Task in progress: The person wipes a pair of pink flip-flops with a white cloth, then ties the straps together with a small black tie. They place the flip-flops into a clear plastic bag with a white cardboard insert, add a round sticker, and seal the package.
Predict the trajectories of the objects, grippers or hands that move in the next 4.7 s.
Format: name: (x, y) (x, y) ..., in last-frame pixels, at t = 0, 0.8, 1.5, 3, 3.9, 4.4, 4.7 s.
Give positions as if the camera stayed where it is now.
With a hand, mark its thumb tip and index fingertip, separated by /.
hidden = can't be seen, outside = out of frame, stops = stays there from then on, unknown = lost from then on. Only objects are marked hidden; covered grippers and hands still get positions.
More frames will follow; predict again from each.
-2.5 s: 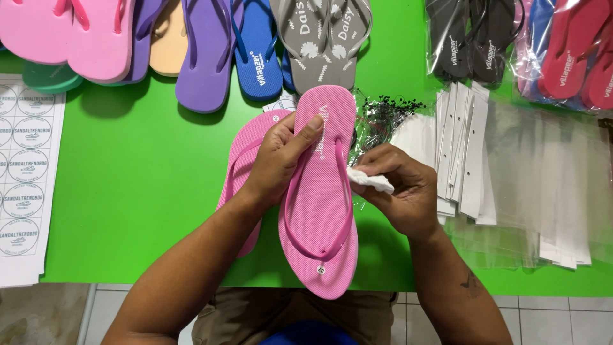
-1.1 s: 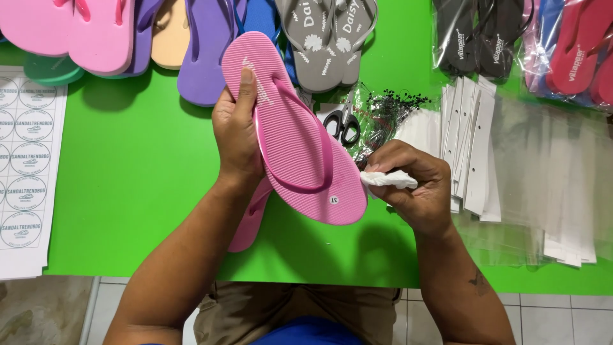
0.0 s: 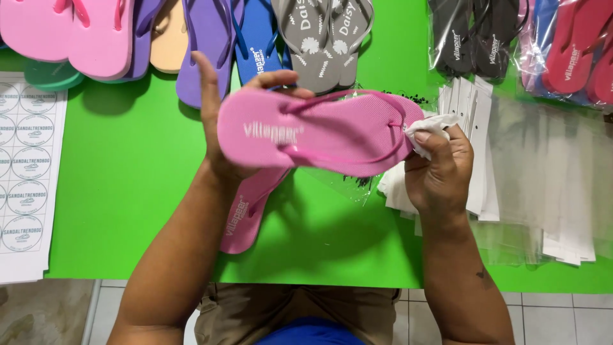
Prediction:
pink flip-flop: (321, 129) (299, 230) (302, 205) (299, 129) (339, 170) (351, 180) (354, 181)
white cloth: (430, 129) (383, 140) (405, 133) (382, 165) hidden hidden hidden
left hand: (196, 60)/(290, 81) (339, 182)/(344, 194) (334, 151)/(345, 158) (264, 73)/(273, 84) (328, 117)/(328, 117) (356, 147)/(346, 137) (351, 148)/(341, 136)
right hand: (419, 133)/(424, 129) (379, 149)/(375, 137) (396, 136)/(399, 121) (381, 171)/(378, 155) (392, 139)/(369, 126) (372, 151)/(367, 159) (371, 152)/(369, 161)

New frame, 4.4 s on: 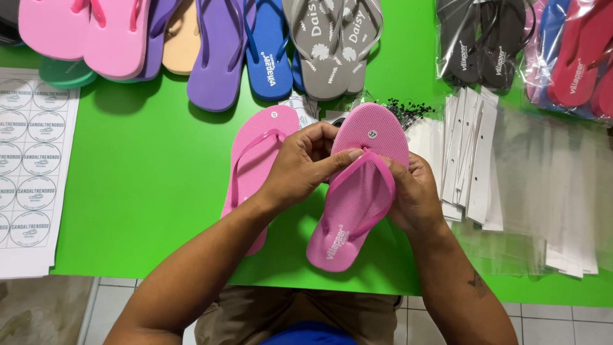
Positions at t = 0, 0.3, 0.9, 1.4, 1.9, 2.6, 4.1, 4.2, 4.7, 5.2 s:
pink flip-flop: (358, 187) (360, 188) (370, 178) (335, 194) (320, 191) (314, 187) stops
pink flip-flop: (253, 172) (253, 172) (253, 172) (257, 183) (263, 189) (260, 188) (258, 190) (258, 189) (257, 181) (257, 181)
left hand: (364, 154)/(354, 144) (359, 155)/(348, 142) (292, 91)/(290, 103) (269, 139)/(267, 115) (262, 148)/(263, 131) (259, 161)/(260, 133) (254, 149)/(271, 103) (257, 144)/(271, 109) (270, 124)/(280, 119) (382, 178)/(391, 146)
right hand: (379, 158)/(374, 166) (378, 160)/(376, 168) (394, 149)/(389, 157) (355, 157)/(356, 130) (349, 153)/(351, 126) (334, 156)/(341, 165) (325, 168)/(349, 128) (334, 166)/(355, 129) (376, 165)/(369, 184) (460, 111)/(448, 114)

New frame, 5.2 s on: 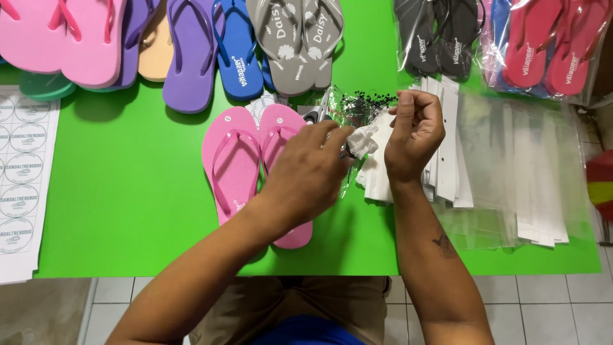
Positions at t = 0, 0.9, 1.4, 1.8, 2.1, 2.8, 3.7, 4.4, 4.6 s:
small black tie: hidden (355, 94) (363, 81) (376, 71) (391, 57) (368, 62) (376, 72) (300, 130) (268, 120)
left hand: (346, 159)/(349, 129) (376, 181)/(354, 136) (374, 179)/(356, 136) (375, 180)/(356, 136) (375, 181)/(357, 137) (375, 181)/(359, 137) (361, 136)/(361, 111) (299, 131)/(305, 138) (261, 115)/(264, 123)
right hand: (409, 92)/(401, 96) (357, 94)/(356, 91) (367, 75)/(369, 74) (386, 60)/(387, 59) (408, 35)/(410, 35) (383, 55)/(391, 58) (397, 69)/(375, 65) (316, 128)/(298, 106) (366, 115)/(349, 98)

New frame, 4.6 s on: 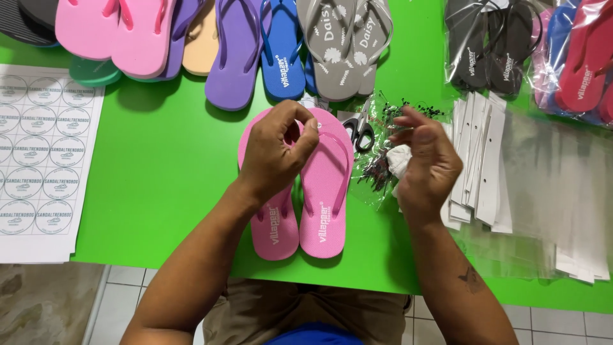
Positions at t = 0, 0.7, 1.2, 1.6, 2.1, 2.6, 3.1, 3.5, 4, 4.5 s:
small black tie: (319, 127) (331, 150) (302, 166) (306, 161) (310, 152) (321, 146) stops
left hand: (313, 122)/(314, 130) (323, 139)/(316, 138) (291, 175)/(293, 158) (287, 163)/(284, 156) (281, 141)/(274, 142) (313, 148)/(316, 145) (311, 140)/(319, 135) (313, 144)/(320, 136) (314, 146)/(322, 140) (318, 147)/(323, 145)
right hand: (426, 132)/(406, 111) (342, 159)/(344, 152) (313, 157)/(321, 164) (319, 156)/(329, 159) (341, 156)/(351, 157) (324, 152)/(335, 157) (326, 151)/(331, 146) stops

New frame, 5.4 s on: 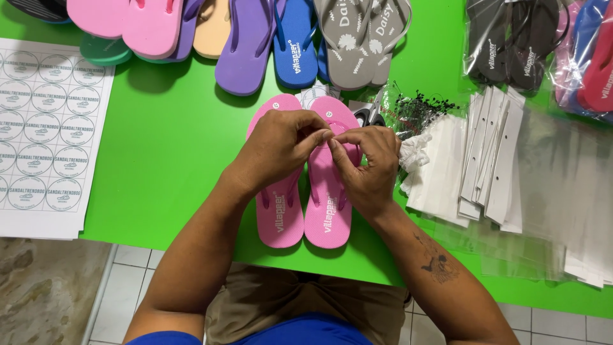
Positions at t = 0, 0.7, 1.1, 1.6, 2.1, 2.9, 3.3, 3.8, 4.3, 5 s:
pink flip-flop: (329, 174) (329, 174) (329, 174) (329, 174) (329, 174) (329, 174) (329, 174) (330, 171) (316, 86) (315, 16)
pink flip-flop: (279, 183) (279, 183) (279, 183) (279, 183) (279, 183) (279, 183) (279, 183) (278, 180) (254, 95) (252, 18)
small black tie: (331, 136) (326, 141) (326, 135) (328, 135) (332, 135) (330, 135) (332, 136) (322, 151) (302, 66) hidden
left hand: (326, 131)/(329, 133) (319, 135)/(321, 139) (319, 129)/(324, 127) (321, 131)/(324, 129) (321, 132)/(325, 130) (324, 131)/(325, 131) (329, 134)/(327, 131) (313, 143)/(313, 103) (291, 59)/(287, 32) outside
right hand: (332, 139)/(337, 141) (328, 145)/(330, 143) (330, 139)/(333, 141) (330, 138)/(333, 139) (334, 137)/(334, 139) (329, 139)/(334, 138) (330, 140)/(334, 139) (364, 138)/(363, 136) (386, 151)/(385, 149) (357, 156)/(364, 151)

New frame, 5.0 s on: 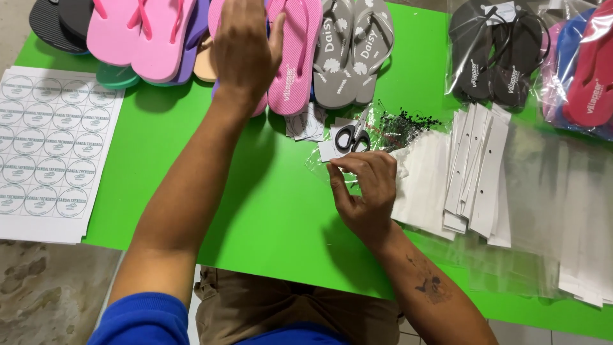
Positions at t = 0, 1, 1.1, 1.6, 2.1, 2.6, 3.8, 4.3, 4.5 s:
clear plastic bag with white header: hidden (541, 190) (540, 188) (579, 169) (414, 88) (355, 118) (384, 132) (359, 130) (319, 178)
left hand: (284, 12)/(264, 12) (383, 190)/(392, 174) (380, 189)/(392, 172) (384, 184)/(394, 169) (315, 135)/(380, 113) (369, 164)/(369, 147) (307, 102)/(270, 76) (259, 94)/(264, 99) (224, 129)/(222, 139)
right hand: (331, 168)/(336, 163) (475, 146)/(515, 143) (479, 144)/(512, 146) (562, 138)/(553, 137) (357, 153)/(364, 124) (385, 156)/(376, 156) (507, 147)/(503, 149) (465, 119)/(457, 157) (413, 132)/(418, 172)

